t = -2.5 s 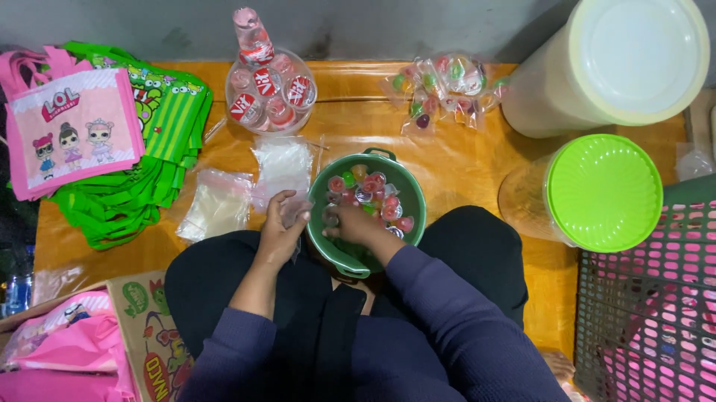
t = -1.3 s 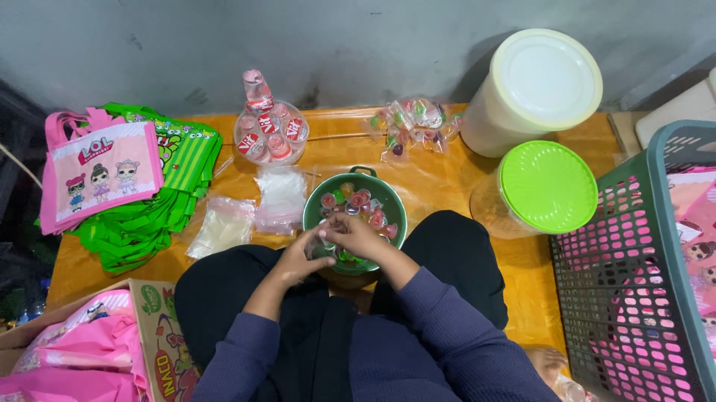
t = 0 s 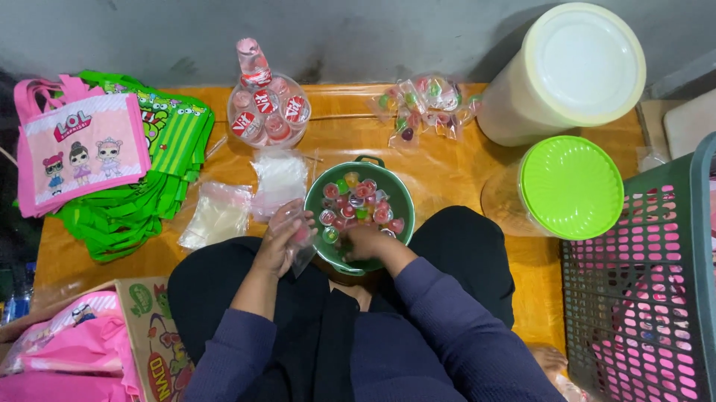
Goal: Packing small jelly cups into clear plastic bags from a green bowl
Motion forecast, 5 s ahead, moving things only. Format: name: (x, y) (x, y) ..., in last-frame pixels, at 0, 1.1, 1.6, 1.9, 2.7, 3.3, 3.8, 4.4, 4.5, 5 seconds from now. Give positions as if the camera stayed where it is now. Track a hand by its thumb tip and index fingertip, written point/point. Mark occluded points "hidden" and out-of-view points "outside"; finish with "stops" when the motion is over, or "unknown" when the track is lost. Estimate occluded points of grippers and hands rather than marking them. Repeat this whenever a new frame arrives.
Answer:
clear plastic bag: (295, 236) (308, 232) (315, 235) (316, 236) (326, 241) (325, 248) (324, 247) (327, 242) (355, 223) (455, 119)
green jelly cup: hidden hidden (319, 212) (319, 230) (323, 240) (324, 247) (322, 248) (327, 246) (348, 225) (450, 120)
left hand: (301, 220)/(299, 201) (324, 248)/(309, 214) (333, 261)/(321, 228) (330, 261)/(323, 226) (318, 236)/(315, 227) (327, 242)/(328, 236) (325, 240)/(326, 234) (297, 220)/(308, 224) (283, 218)/(292, 219) (284, 215)/(285, 215)
right hand: (345, 260)/(341, 247) (364, 250)/(365, 235) (307, 243)/(307, 224) (319, 253)/(307, 237) (343, 245)/(343, 240) (333, 247)/(333, 242) (332, 247)/(335, 243) (339, 235)/(344, 245) (361, 206)/(360, 212) (400, 174)/(393, 171)

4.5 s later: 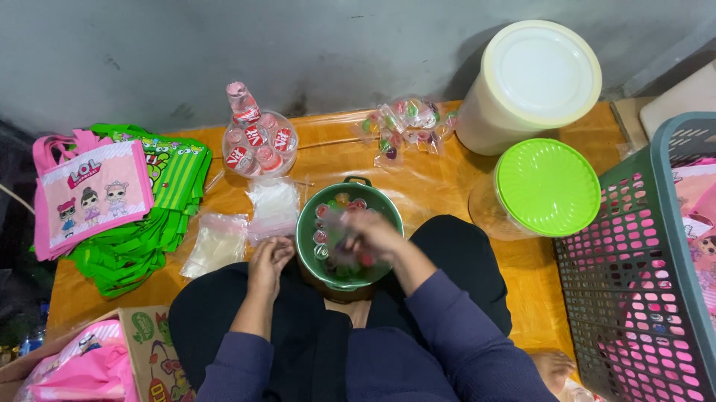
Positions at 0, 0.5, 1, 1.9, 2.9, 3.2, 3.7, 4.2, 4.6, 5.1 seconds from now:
clear plastic bag: (347, 240) (434, 135) stops
clear plastic bag: hidden hidden (274, 207) (318, 255) (331, 268) (320, 261) (308, 258) (289, 252) (299, 250) (312, 253)
green jelly cup: (340, 243) (429, 136) stops
left hand: (274, 239)/(283, 239) (275, 236)/(277, 236) (277, 230)/(273, 221) (317, 259)/(320, 250) (335, 292)/(332, 250) (332, 278)/(316, 242) (321, 263)/(312, 245) (312, 251)/(290, 236) (318, 252)/(297, 236) (328, 260)/(305, 240)
right hand: (345, 220)/(345, 226) (382, 189)/(377, 187) (363, 226)/(362, 218) (321, 254)/(320, 244) (343, 267)/(333, 264) (358, 238)/(347, 234) (355, 234)/(336, 232) (366, 233)/(365, 211) (363, 240)/(372, 221) (358, 233)/(358, 221)

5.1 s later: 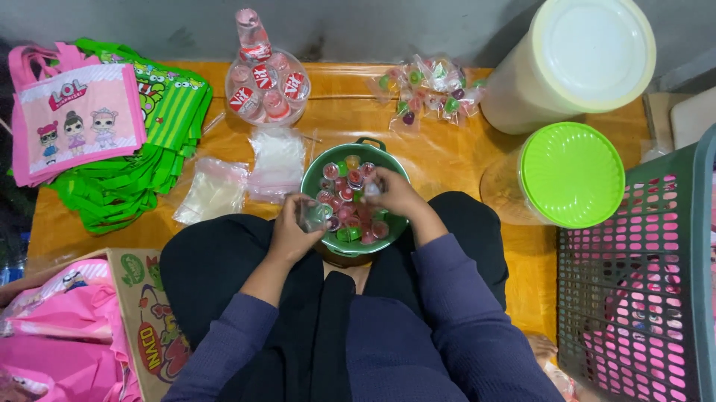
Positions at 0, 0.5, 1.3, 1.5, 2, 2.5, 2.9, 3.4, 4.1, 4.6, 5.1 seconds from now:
clear plastic bag: (313, 216) (317, 221) (306, 212) (307, 212) (310, 213) (312, 228) (325, 231) (317, 225) stops
pink jelly cup: (374, 190) (321, 217) hidden hidden hidden hidden hidden hidden hidden hidden hidden
green jelly cup: hidden hidden hidden hidden hidden (312, 230) (328, 234) (325, 229) (324, 224) (328, 223) (331, 222)
left hand: (331, 225)/(309, 202) (328, 232)/(318, 202) (325, 217)/(308, 201) (327, 218)/(309, 200) (329, 223)/(309, 201) (325, 238)/(316, 208) (323, 242)/(309, 217) (321, 223)/(317, 208) (310, 209)/(311, 204) (308, 209)/(307, 206) (317, 214)/(319, 213)
right hand: (366, 202)/(367, 188) (314, 215)/(310, 200) (340, 219)/(342, 217) (329, 231)/(331, 223) (337, 230)/(334, 226) (309, 215)/(295, 202) (317, 248)/(317, 235) (329, 219)/(327, 214) (334, 211)/(334, 205) (329, 209)/(329, 206) (325, 212)/(325, 210)

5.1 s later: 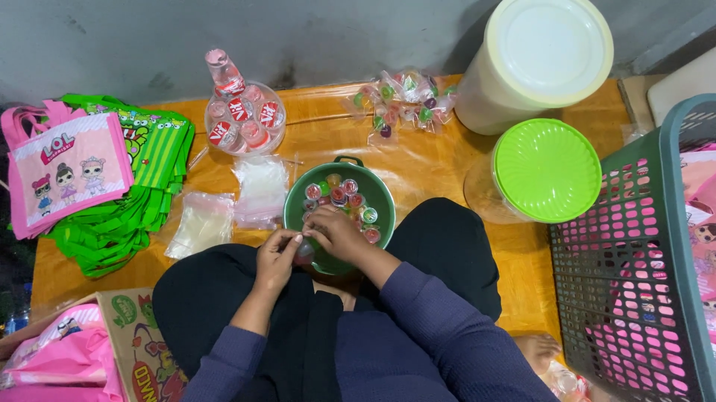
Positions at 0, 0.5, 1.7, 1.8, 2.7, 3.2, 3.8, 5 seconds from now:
clear plastic bag: (304, 247) (309, 240) (419, 111) stops
clear plastic bag: hidden (263, 185) (261, 198) (259, 205) (309, 229) (311, 241) (269, 243) (295, 247)
left hand: (300, 235)/(301, 234) (289, 226)/(289, 229) (252, 199)/(257, 196) (271, 207)/(270, 203) (283, 227)/(285, 232) (319, 257)/(279, 209) (269, 228)/(268, 214) (305, 236)/(301, 242)
right hand: (306, 232)/(306, 230) (321, 219)/(331, 222) (336, 204)/(336, 194) (323, 218)/(320, 201) (325, 219)/(333, 225) (327, 223)/(330, 231) (333, 217)/(329, 203) (313, 235)/(301, 210)

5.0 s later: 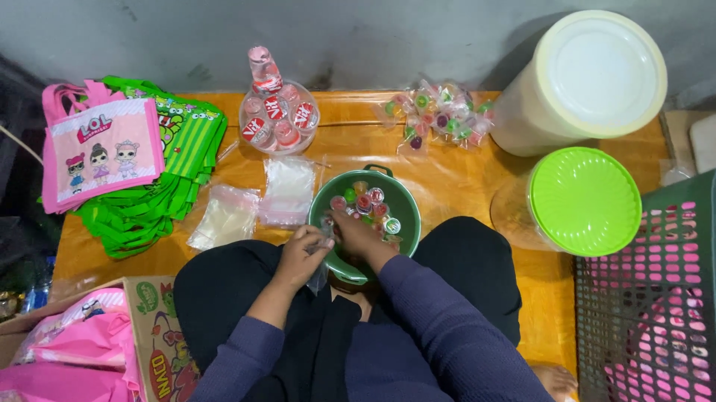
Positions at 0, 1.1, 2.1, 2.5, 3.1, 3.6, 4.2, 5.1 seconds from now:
clear plastic bag: (320, 252) (311, 240) (297, 237) (301, 237) (307, 232) (310, 241) (317, 244) (313, 251)
left hand: (330, 242)/(325, 247) (331, 248)/(309, 222) (316, 232)/(297, 214) (317, 229)/(300, 216) (330, 233)/(314, 219) (334, 245)/(317, 225) (340, 259)/(320, 228) (334, 254)/(322, 236)
right hand: (336, 240)/(326, 214) (330, 234)/(325, 206) (358, 226)/(348, 220) (332, 254)/(338, 256) (353, 221)/(356, 206) (348, 236)/(342, 214) (360, 208)/(363, 204) (309, 239)/(303, 223)

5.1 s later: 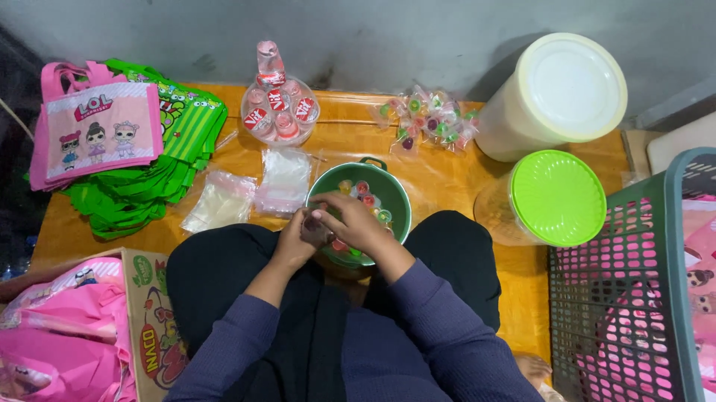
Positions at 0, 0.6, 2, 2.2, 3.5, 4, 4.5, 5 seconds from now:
clear plastic bag: (314, 229) (321, 231) (325, 238) (325, 237) (326, 238) (444, 124) stops
left hand: (333, 235)/(323, 218) (335, 252)/(321, 217) (313, 221)/(312, 218) (314, 219)/(315, 214) (306, 215)/(311, 218) (287, 207)/(279, 190) (264, 195)/(261, 195) (293, 195)/(287, 189)
right hand: (314, 213)/(308, 199) (332, 233)/(328, 231) (332, 226)/(332, 220) (335, 225)/(336, 221) (330, 229)/(351, 237) (441, 165)/(436, 159) (393, 181)/(388, 179) (353, 210)/(354, 187)

